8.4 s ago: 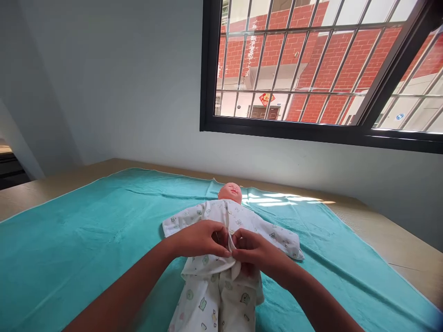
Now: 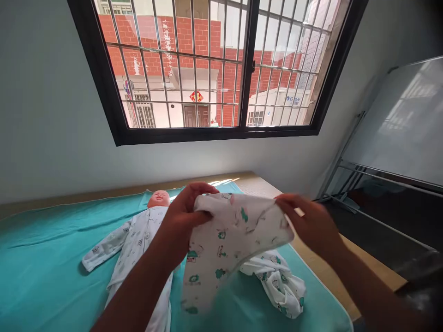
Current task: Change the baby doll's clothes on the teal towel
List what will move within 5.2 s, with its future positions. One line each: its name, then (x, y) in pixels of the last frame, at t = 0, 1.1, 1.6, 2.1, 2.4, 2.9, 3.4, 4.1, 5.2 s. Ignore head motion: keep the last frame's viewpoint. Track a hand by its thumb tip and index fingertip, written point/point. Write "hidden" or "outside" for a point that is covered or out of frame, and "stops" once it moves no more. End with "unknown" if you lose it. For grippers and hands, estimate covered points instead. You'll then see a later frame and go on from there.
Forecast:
white baby shirt with gray print: (143, 240) (143, 240) (143, 240) (143, 240) (150, 233) (152, 230) (151, 235) (149, 240) (147, 241)
white baby shirt with green print: (225, 240) hidden hidden hidden hidden hidden (254, 234) stops
left hand: (216, 215)/(214, 196) (190, 253)/(188, 250) (189, 274)/(197, 264) (136, 216)/(142, 212) (148, 208)/(157, 205) (149, 211)/(155, 207) (152, 220)/(155, 218) (148, 220)/(154, 220) (148, 228)/(151, 230)

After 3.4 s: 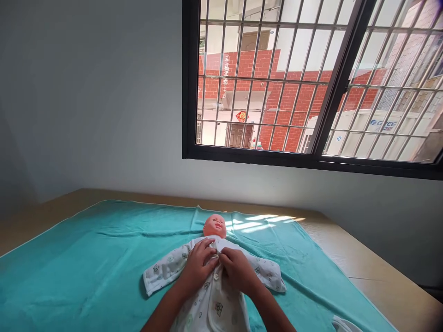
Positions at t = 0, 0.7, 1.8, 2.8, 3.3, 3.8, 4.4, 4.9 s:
baby doll: (215, 281) (215, 281) (215, 281) (215, 281) (220, 278) (226, 276) (214, 278) (210, 282)
white baby shirt with gray print: (215, 284) (213, 292) (213, 296) (247, 290) (251, 271) (181, 291) (251, 295) (258, 294)
left hand: (216, 262)/(218, 258) (213, 260)/(219, 263) (215, 276)/(218, 281) (147, 256)/(149, 258) (181, 253)/(186, 253) (170, 251)/(172, 251) (247, 276)/(248, 271) (228, 266)/(236, 258)
right hand: (222, 257)/(223, 270) (222, 256)/(220, 265) (224, 276)/(219, 289) (281, 282)/(284, 290) unknown

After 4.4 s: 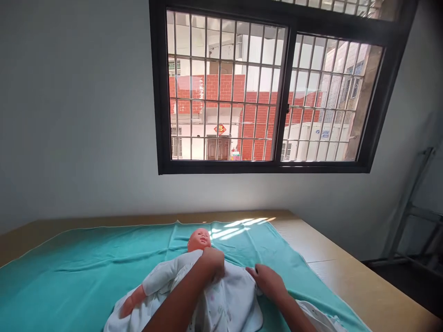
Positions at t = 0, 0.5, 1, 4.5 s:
baby doll: (194, 286) (193, 289) (177, 300) (177, 323)
white baby shirt with gray print: (230, 295) (239, 292) (233, 299) (137, 301)
left hand: (224, 276)/(225, 271) (206, 270)/(213, 261) (204, 266)/(205, 259) unknown
right hand: (252, 265)/(258, 276) (261, 259)/(262, 270) (262, 260)/(264, 272) (202, 309)/(198, 294)

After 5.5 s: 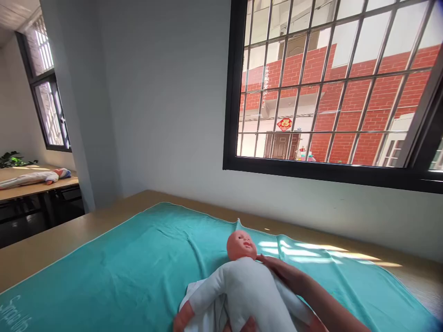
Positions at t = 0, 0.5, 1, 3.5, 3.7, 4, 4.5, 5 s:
baby doll: (253, 295) (178, 233) (158, 238) stops

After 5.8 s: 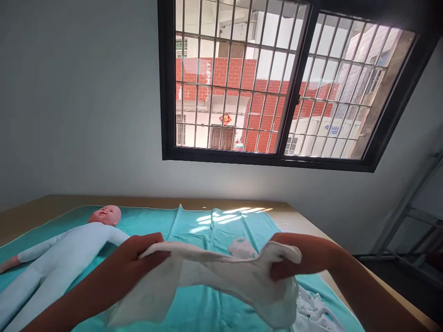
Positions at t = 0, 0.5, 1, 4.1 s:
baby doll: (69, 254) (69, 254) (69, 254) (205, 253)
white baby shirt with green print: (218, 275) (199, 258) (203, 258) (165, 283)
left hand: (168, 249)/(153, 268) (182, 234)/(181, 246) (164, 247)/(164, 241) (192, 295)/(184, 261)
right hand: (273, 278)/(268, 279) (224, 234)/(218, 239) (241, 251)/(240, 252) unknown

